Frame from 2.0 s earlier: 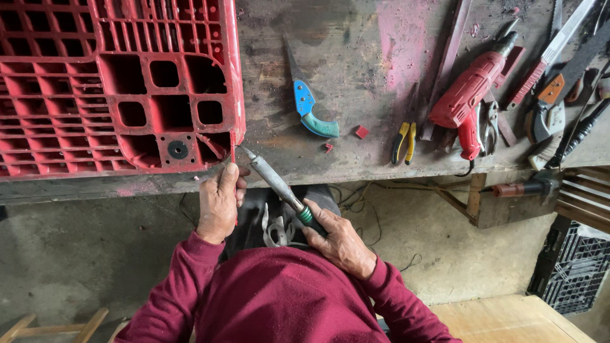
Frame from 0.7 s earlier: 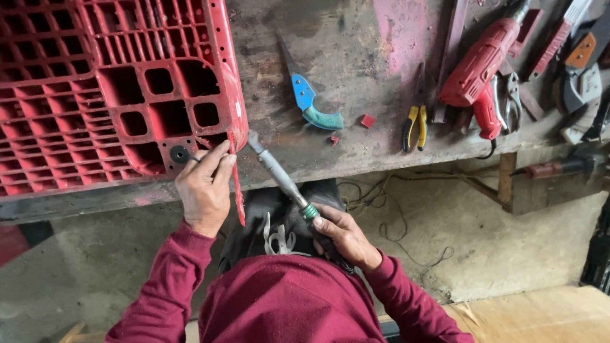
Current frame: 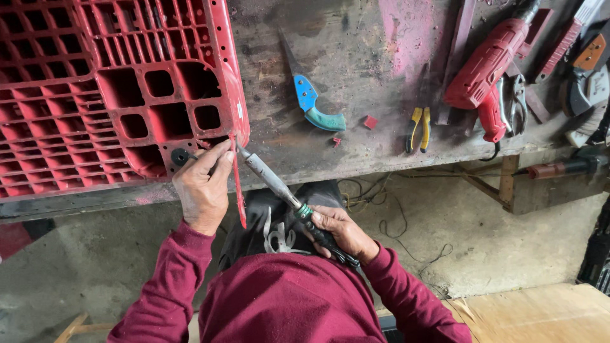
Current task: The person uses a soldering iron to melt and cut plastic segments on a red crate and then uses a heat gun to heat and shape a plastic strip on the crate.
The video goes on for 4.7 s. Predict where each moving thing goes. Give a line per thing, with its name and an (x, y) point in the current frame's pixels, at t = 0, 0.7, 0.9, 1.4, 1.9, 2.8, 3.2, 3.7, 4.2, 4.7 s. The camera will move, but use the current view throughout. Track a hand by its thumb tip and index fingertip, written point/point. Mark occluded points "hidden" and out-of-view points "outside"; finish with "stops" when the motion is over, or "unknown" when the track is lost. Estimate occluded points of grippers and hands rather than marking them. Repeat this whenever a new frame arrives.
soldering iron with green and black handle: (295, 203) (294, 202) (295, 202) (298, 205) (298, 207) (301, 204) (301, 194) (299, 194) (305, 196) (303, 200)
left hand: (230, 153)/(227, 141) (228, 153)/(226, 140) (229, 154)/(226, 142) (229, 154)/(228, 149) (229, 153)/(228, 148) (230, 156)/(229, 152) stops
right hand: (315, 215)/(298, 218) (312, 217)/(296, 209) (311, 217)/(298, 208) (313, 219)/(298, 212) (313, 222)/(300, 214) (316, 223)/(305, 206) (312, 215)/(309, 190) (310, 215)/(306, 189) (317, 215)/(312, 191) (326, 207)/(322, 228)

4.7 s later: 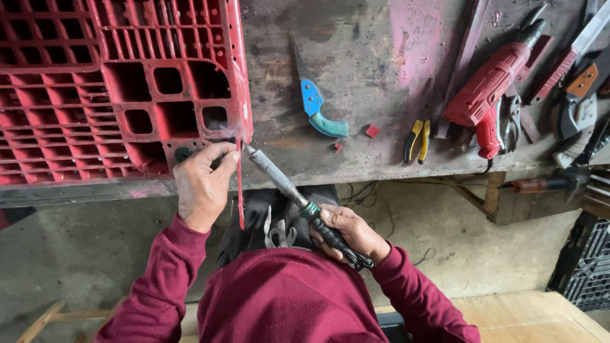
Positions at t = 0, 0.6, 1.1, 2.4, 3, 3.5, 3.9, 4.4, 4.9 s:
soldering iron with green and black handle: (301, 202) (304, 207) (311, 193) (310, 223) (312, 214) (310, 213) (306, 219) (316, 226) (298, 248)
thin red plastic strip: (239, 187) (240, 187) (241, 190) (248, 192) (247, 191) (247, 193) (247, 195) (252, 206) (252, 206)
left hand: (235, 152)/(234, 149) (236, 154)/(234, 150) (236, 156)/(234, 152) (243, 159)/(242, 157) (243, 157)/(244, 154) (244, 160)/(243, 158) (243, 160)/(245, 159) (230, 170)/(229, 161) (266, 304)/(286, 280)
right hand: (324, 211)/(317, 231) (319, 224)/(308, 212) (322, 219)/(321, 188) (323, 243)/(311, 228) (327, 231)/(313, 215) (326, 227)/(309, 222) (321, 234)/(307, 226) (323, 255)/(315, 237) (297, 280)/(316, 245)

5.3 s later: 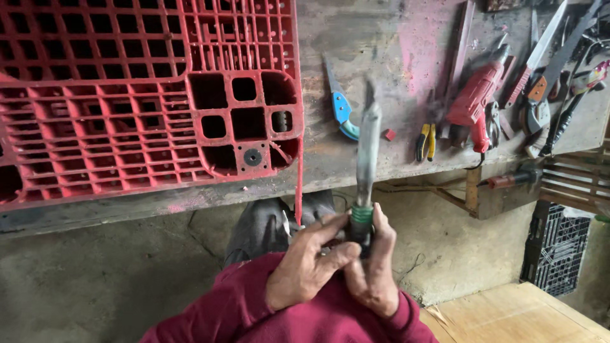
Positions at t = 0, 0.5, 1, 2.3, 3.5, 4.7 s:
soldering iron with green and black handle: (363, 198) (267, 214) (254, 229) (252, 194) stops
left hand: (356, 248)/(357, 215) (266, 264)/(256, 264) (239, 268)/(222, 241) (242, 227)/(231, 242) (240, 219)/(234, 231) (240, 218)/(233, 225)
right hand: (352, 247)/(382, 211) (330, 211)/(327, 194) (309, 190)/(307, 169) (292, 171)/(291, 159) stops

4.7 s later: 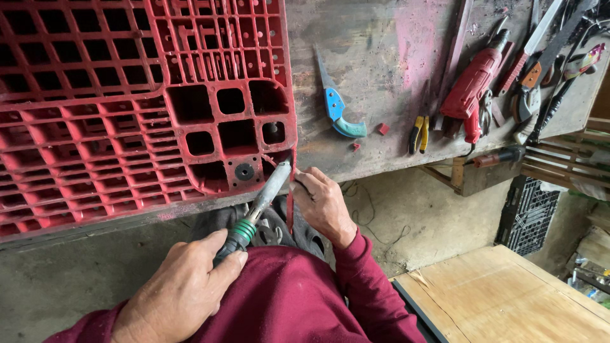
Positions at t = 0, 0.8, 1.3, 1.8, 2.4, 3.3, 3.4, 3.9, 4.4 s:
soldering iron with green and black handle: (253, 215) (255, 211) (244, 220) (271, 219) (368, 222) (360, 221) (358, 222) (358, 221) (404, 180)
thin red plastic strip: (291, 191) (291, 191) (289, 194) (286, 206) (286, 206) (282, 209) (283, 207) (284, 206) (288, 221)
left hand: (242, 252)/(233, 255) (247, 246)/(238, 267) (224, 270)/(226, 268) (261, 277)/(257, 253) (352, 301)/(334, 261) (295, 216)/(282, 208) (294, 214)/(283, 206) (289, 216)/(281, 207) (367, 234)/(370, 221)
right hand: (293, 187)/(293, 176) (294, 190)/(293, 185) (293, 188)/(293, 177) (307, 234)/(300, 230) (361, 268)/(339, 246) (376, 242)/(369, 240) (374, 242)/(366, 239) (376, 240)/(363, 232) (397, 211)/(392, 195)

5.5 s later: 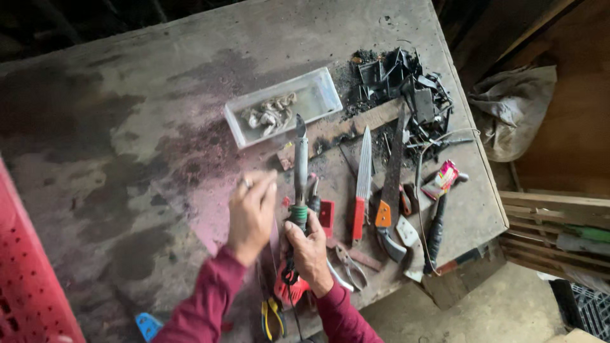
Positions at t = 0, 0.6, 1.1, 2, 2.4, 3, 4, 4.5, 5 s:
soldering iron with green and black handle: (299, 198) (303, 190) (302, 186) (279, 216) (228, 300) outside outside outside outside
small crumpled grey rag: (264, 116) (269, 118) (256, 91) (226, 191) (180, 337) outside hidden hidden hidden
left hand: (271, 187)/(273, 175) (259, 119)/(256, 115) (247, 88)/(257, 79) (212, 176)/(220, 174) outside/(167, 324) outside outside outside outside
right hand: (288, 224)/(291, 211) (291, 211)/(293, 203) (290, 207)/(292, 199) (274, 254)/(273, 243) (235, 331)/(231, 318) outside outside outside outside

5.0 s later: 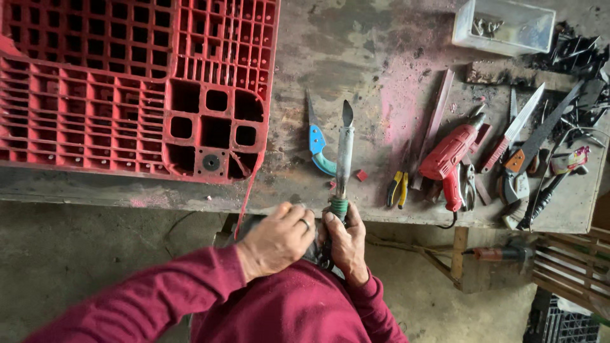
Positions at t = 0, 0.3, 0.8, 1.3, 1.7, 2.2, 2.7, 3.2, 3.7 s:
soldering iron with green and black handle: (340, 192) (338, 191) (335, 188) (333, 187) (323, 190) (361, 194) (386, 175) (378, 163) (379, 158)
thin red plastic strip: (247, 197) (247, 197) (247, 197) (247, 197) (247, 197) (247, 197) (247, 197) (247, 197) (255, 175)
small crumpled grey rag: hidden (240, 158) (251, 157) (252, 154) (253, 158) (331, 153) (354, 144) (359, 134) (359, 134)
left hand: (304, 232)/(306, 217) (245, 159)/(240, 154) (245, 165)/(251, 153) (252, 155)/(248, 151) (252, 154)/(250, 147) (328, 155)/(335, 155) (357, 146)/(361, 144) (326, 181)/(321, 167) (257, 186)/(245, 179)
right hand: (328, 213)/(330, 205) (326, 213)/(327, 203) (324, 211)/(326, 199) (322, 209)/(323, 199) (313, 215)/(315, 205) (346, 213)/(347, 204) (378, 191)/(378, 185) (373, 178)/(371, 176) (370, 172)/(376, 168)

